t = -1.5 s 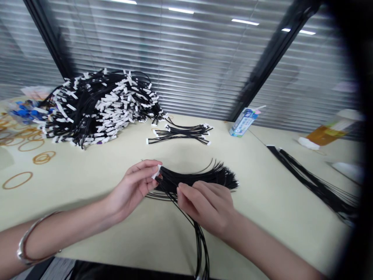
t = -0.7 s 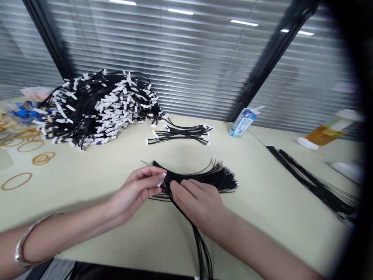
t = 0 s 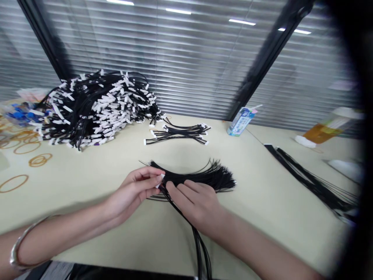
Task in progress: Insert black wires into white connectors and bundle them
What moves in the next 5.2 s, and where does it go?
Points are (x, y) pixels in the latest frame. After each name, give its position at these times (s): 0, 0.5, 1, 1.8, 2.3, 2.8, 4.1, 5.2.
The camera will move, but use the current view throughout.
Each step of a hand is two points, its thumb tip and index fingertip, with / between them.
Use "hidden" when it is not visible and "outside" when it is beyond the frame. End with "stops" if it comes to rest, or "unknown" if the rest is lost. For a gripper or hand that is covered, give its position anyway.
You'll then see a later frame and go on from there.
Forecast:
left hand: (161, 178)/(163, 174) (158, 175)/(160, 172) (156, 173)/(157, 170) (154, 170)/(155, 167) (151, 170)/(153, 166) stops
right hand: (177, 191)/(170, 185) (182, 169)/(178, 178) (179, 177)/(177, 180) (176, 186)/(172, 181) (177, 188)/(172, 186) (177, 192)/(173, 189) (177, 198)/(169, 184) (178, 190)/(176, 192)

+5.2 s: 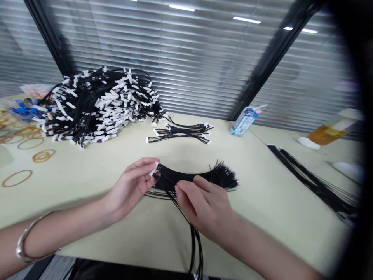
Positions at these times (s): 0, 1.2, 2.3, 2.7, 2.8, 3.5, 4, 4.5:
black wire harness with white connectors: (184, 215) (181, 215) (174, 217) (185, 215) (192, 214) (193, 217) stops
single black wire: hidden hidden hidden (191, 157) (189, 159) (172, 179) (172, 180) (171, 182)
right hand: (181, 188)/(180, 190) (179, 194)/(176, 190) (184, 176)/(182, 180) (199, 165)/(191, 160) (197, 168)/(190, 163) (182, 188)/(179, 187) (183, 188)/(180, 187) (181, 189)/(182, 189)

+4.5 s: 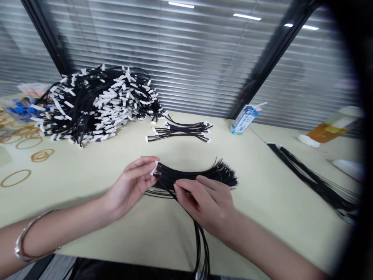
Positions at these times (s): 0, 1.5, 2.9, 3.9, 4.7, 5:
black wire harness with white connectors: (191, 216) (189, 214) (183, 214) (187, 212) (200, 219) (201, 221)
single black wire: hidden hidden hidden (189, 157) (171, 175) (171, 176)
right hand: (180, 188)/(181, 188) (181, 190)/(179, 184) (188, 168)/(184, 171) (195, 164)/(190, 164) (179, 181)/(177, 180) (179, 181)/(178, 180)

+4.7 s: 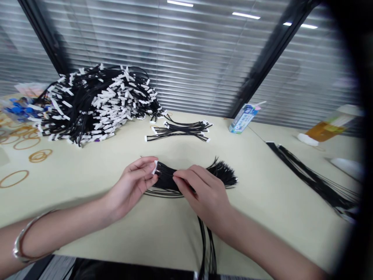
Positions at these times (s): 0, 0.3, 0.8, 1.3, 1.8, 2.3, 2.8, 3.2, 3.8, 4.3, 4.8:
black wire harness with white connectors: (199, 218) (201, 220) (204, 227) (204, 228) (204, 228) (205, 228) (203, 226) (202, 224) (201, 219) (205, 227) (195, 220)
left hand: (156, 166)/(158, 160) (155, 167)/(157, 160) (156, 168)/(158, 161) (156, 168)/(158, 161) (156, 168)/(158, 161) (157, 169)/(158, 161) (159, 171)/(159, 163) (159, 171)/(160, 164) (159, 171)/(160, 164) (164, 174)/(165, 168) (162, 174)/(165, 168)
right hand: (178, 180)/(176, 179) (178, 180)/(177, 180) (178, 183)/(179, 184) (178, 185)/(177, 185) (178, 185)/(178, 185) (179, 185)/(176, 184) (179, 184)/(176, 184) (177, 183)/(175, 182) (178, 184)/(174, 181) (178, 186)/(177, 185) (175, 185)/(176, 188)

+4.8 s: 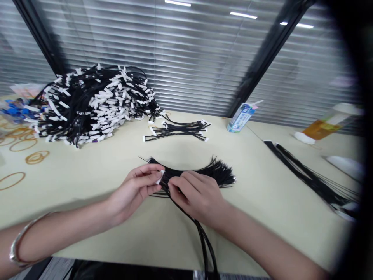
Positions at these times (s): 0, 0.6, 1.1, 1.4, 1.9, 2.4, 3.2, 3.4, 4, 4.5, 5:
black wire harness with white connectors: (194, 219) (189, 211) (187, 211) (188, 212) (189, 213) (187, 214) (187, 217) (187, 217) (185, 218) (180, 217) (166, 199)
single black wire: hidden hidden hidden (183, 156) (163, 174) (166, 180) (171, 184) (170, 184) (168, 185) (165, 184) hidden
left hand: (161, 175)/(163, 168) (154, 167)/(155, 162) (155, 170)/(157, 164) (156, 171)/(157, 164) (156, 172)/(157, 165) (157, 173)/(159, 165) (157, 169)/(153, 167) (157, 169)/(153, 167) (157, 169)/(152, 169) (158, 169)/(153, 167) (136, 140)/(132, 136)
right hand: (173, 185)/(174, 188) (182, 166)/(182, 172) (181, 173)/(180, 176) (188, 160)/(186, 162) (181, 185)/(164, 177) (177, 186)/(171, 184) (179, 187)/(178, 191) (179, 187)/(178, 192) (175, 191)/(176, 193) (172, 191)/(173, 192) (171, 191)/(171, 190)

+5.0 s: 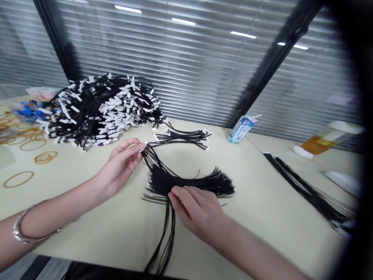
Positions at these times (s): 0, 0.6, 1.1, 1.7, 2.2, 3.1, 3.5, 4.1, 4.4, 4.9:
black wire harness with white connectors: (170, 204) (153, 175) (127, 141) (131, 155) (117, 150) (109, 153) (116, 156) (120, 158) stops
single black wire: hidden hidden hidden hidden hidden (175, 142) (169, 149) (143, 162) (142, 168) (145, 170)
left hand: (144, 146)/(140, 142) (134, 106)/(128, 103) (47, 68)/(50, 57) (120, 193)/(129, 188) (111, 173)/(124, 165) (107, 182)/(121, 174) (114, 188)/(121, 181) (116, 192)/(123, 181) stops
right hand: (174, 196)/(174, 195) (145, 164)/(154, 137) (138, 154)/(135, 171) (148, 124)/(145, 118) (161, 182)/(161, 181) (177, 117)/(169, 111) (182, 133)/(184, 129) (129, 165)/(128, 174) (130, 171)/(127, 179) (130, 172)/(127, 179)

